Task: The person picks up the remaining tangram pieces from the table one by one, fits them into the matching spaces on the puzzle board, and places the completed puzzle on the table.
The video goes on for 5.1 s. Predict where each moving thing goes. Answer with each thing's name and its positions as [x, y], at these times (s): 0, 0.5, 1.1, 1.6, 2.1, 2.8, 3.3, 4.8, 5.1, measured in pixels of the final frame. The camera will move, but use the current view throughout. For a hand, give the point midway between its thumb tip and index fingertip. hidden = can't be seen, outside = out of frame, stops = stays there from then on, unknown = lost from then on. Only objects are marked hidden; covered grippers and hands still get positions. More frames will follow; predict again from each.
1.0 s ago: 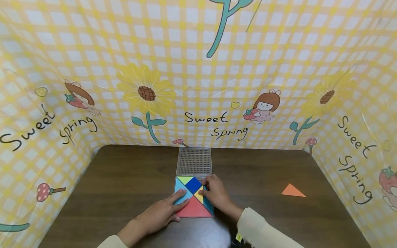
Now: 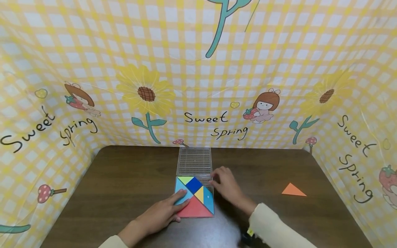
orange triangle tangram piece: [293, 190] [293, 190] [293, 194] [295, 196] [289, 178] [276, 163] [263, 157] [212, 180] [206, 182]
right hand: [204, 179] [266, 177] [282, 190] [284, 190] [279, 172] [269, 159] [256, 153] [204, 174] [199, 177]

